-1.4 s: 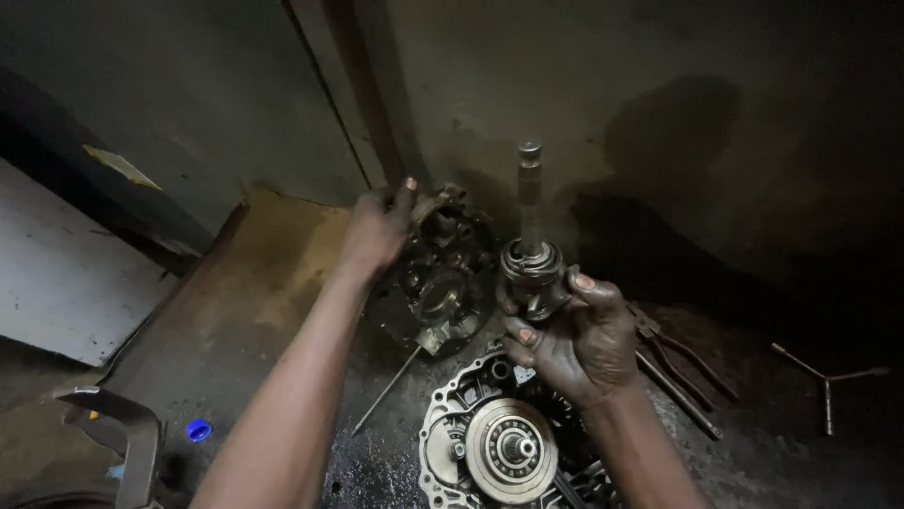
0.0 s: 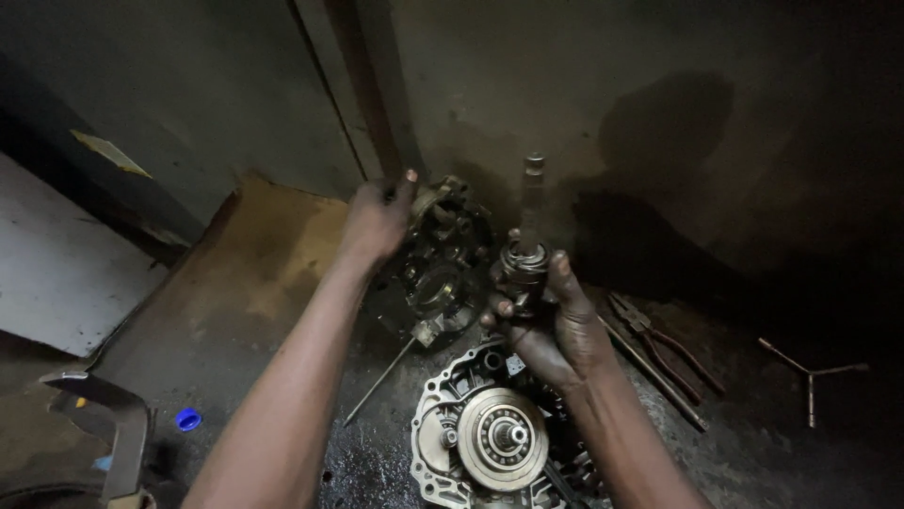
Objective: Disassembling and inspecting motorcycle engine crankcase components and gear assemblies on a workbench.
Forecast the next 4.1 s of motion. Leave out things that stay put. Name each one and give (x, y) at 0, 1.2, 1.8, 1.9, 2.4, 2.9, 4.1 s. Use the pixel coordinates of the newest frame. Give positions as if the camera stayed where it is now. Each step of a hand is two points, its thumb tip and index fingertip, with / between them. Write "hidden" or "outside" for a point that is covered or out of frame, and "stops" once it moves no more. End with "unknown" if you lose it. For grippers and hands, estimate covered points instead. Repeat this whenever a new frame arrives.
steel kick-starter shaft with spring: (527, 252) (496, 254) (479, 232) (480, 233) (460, 233) (457, 234) (454, 239)
right hand: (564, 246)/(509, 251) (491, 264)/(511, 263) (464, 242)/(492, 224) (464, 248)/(493, 222) (439, 250)/(469, 215) (434, 245)/(469, 215) (418, 239)/(449, 226)

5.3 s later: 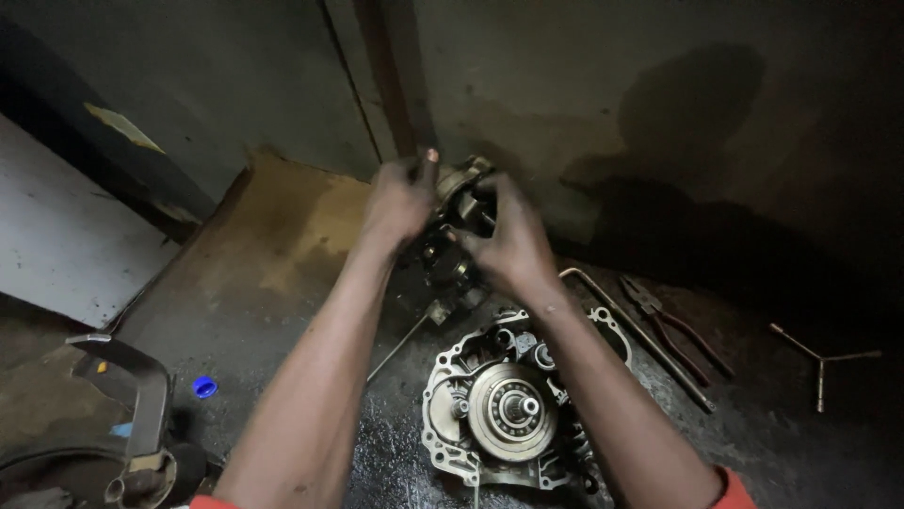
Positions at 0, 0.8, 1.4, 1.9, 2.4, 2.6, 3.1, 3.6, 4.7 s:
right hand: (450, 241)/(475, 190) (446, 229)/(478, 186) (459, 238)/(480, 204) (450, 207)/(481, 216) (464, 201)/(495, 170) (459, 227)/(491, 190) (462, 250)/(461, 211) (449, 235)/(479, 201) (467, 241)/(467, 193)

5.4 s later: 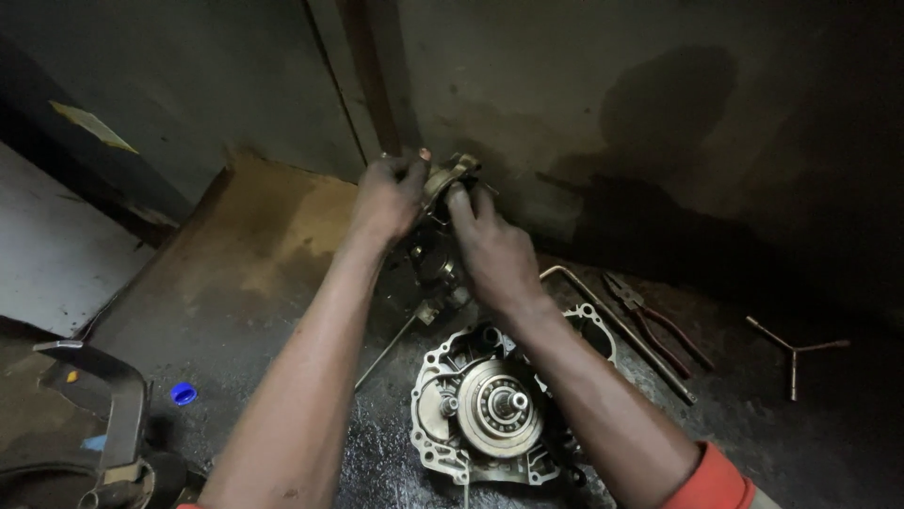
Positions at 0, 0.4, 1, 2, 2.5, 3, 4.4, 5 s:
steel kick-starter shaft with spring: (452, 195) (447, 195) (448, 205) (462, 201) (463, 196) (459, 203) (468, 205) (467, 209)
left hand: (428, 156)/(429, 171) (423, 152)/(426, 171) (419, 157)/(423, 178) (446, 186)/(432, 174) (448, 236)/(433, 180) stops
right hand: (468, 235)/(454, 193) (462, 226)/(442, 199) (456, 239)/(445, 202) (448, 212)/(478, 179) (461, 195)/(472, 190) (483, 173)/(489, 201) (488, 191)/(465, 211) (492, 187)/(466, 211)

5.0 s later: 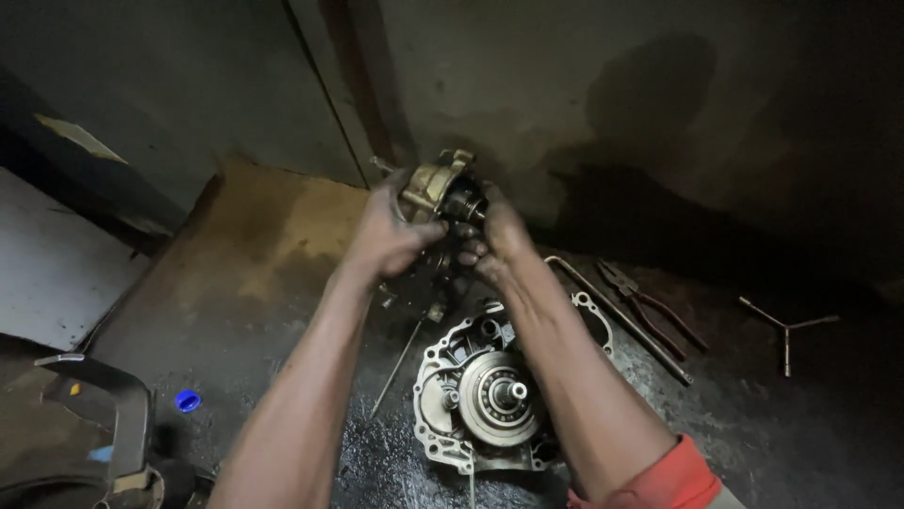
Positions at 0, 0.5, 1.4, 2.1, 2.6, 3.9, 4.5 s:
steel kick-starter shaft with spring: (459, 204) (465, 201) (474, 185) (454, 191) (439, 191) (441, 198) (434, 197)
aluminium crankcase half with long stud: (432, 236) (435, 237) (453, 222) (440, 227) (426, 229) (438, 227) (435, 224)
left hand: (444, 236)/(421, 177) (462, 225)/(430, 181) (475, 193)/(448, 198) (450, 190)/(426, 178) (435, 206)/(405, 156) (423, 198)/(408, 158) (421, 193)/(406, 159)
right hand: (482, 181)/(458, 206) (486, 183)/(460, 203) (495, 187)/(482, 193) (463, 221)/(472, 175) (452, 227)/(457, 188) (443, 218)/(448, 157) (445, 226)/(429, 145)

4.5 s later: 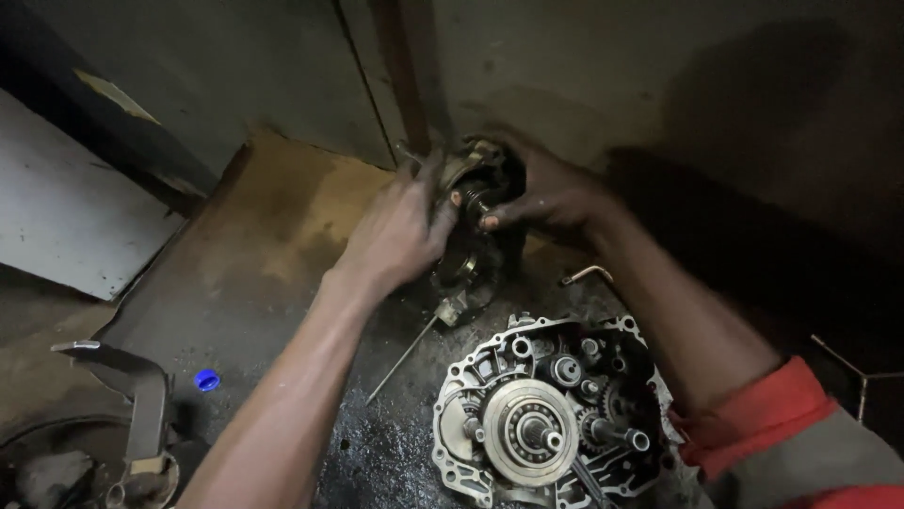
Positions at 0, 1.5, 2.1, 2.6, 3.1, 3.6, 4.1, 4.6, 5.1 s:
steel kick-starter shaft with spring: (473, 199) (497, 222) (513, 183) (565, 196) (857, 364) (820, 417) (723, 378) (726, 373) (731, 362)
aluminium crankcase half with long stud: (472, 230) (481, 253) (532, 250) (491, 258) (551, 387) (580, 458) (558, 451) (578, 462) (578, 442)
left hand: (459, 199)/(445, 155) (482, 246)/(455, 188) (541, 268)/(524, 211) (384, 214)/(375, 238) (443, 369)/(351, 340) (493, 488)/(427, 462) (463, 490)/(420, 476) (482, 500)/(443, 467) (483, 473)/(451, 449)
right hand: (483, 234)/(472, 137) (449, 159)/(455, 161) (489, 152)/(507, 151) (532, 152)/(552, 190) outside/(795, 327) (897, 408)/(782, 382) (756, 360)/(689, 351) (759, 356)/(692, 345) (769, 346)/(704, 336)

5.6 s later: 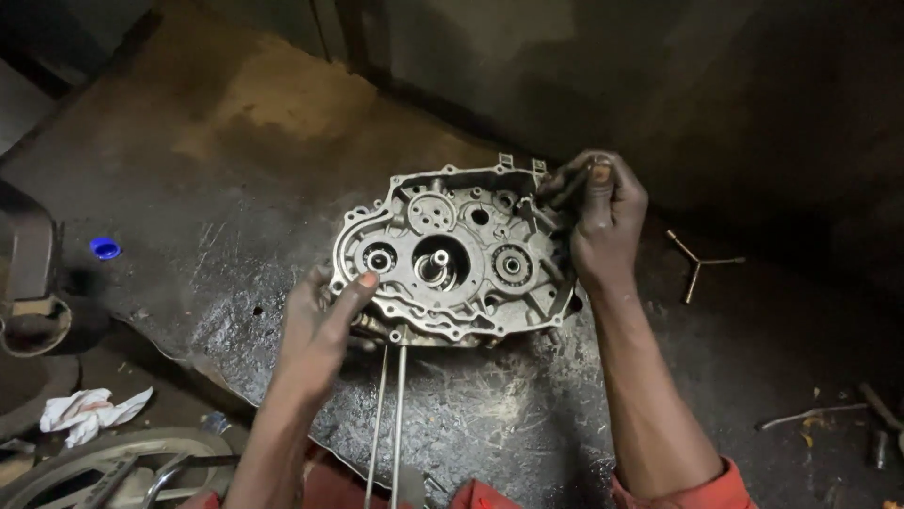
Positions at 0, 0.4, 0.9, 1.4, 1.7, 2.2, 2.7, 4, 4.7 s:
steel kick-starter shaft with spring: (573, 184) (569, 183) (576, 187) (575, 183) (572, 186) (571, 188) (572, 188) (555, 191) (552, 184)
left hand: (372, 272)/(348, 275) (369, 285)/(341, 278) (343, 257)/(333, 269) (353, 255)/(337, 264) (387, 269)/(337, 269) (395, 277)/(335, 275) (380, 284)/(335, 276) (492, 364)/(484, 356) (414, 341)/(404, 339)
right hand: (595, 155)/(559, 169) (595, 158)/(557, 169) (600, 159)/(562, 174) (598, 157)/(563, 172) (597, 160)/(561, 177) (597, 162)/(558, 177) (595, 161)/(560, 177) (580, 169)/(545, 179) (573, 157)/(543, 172)

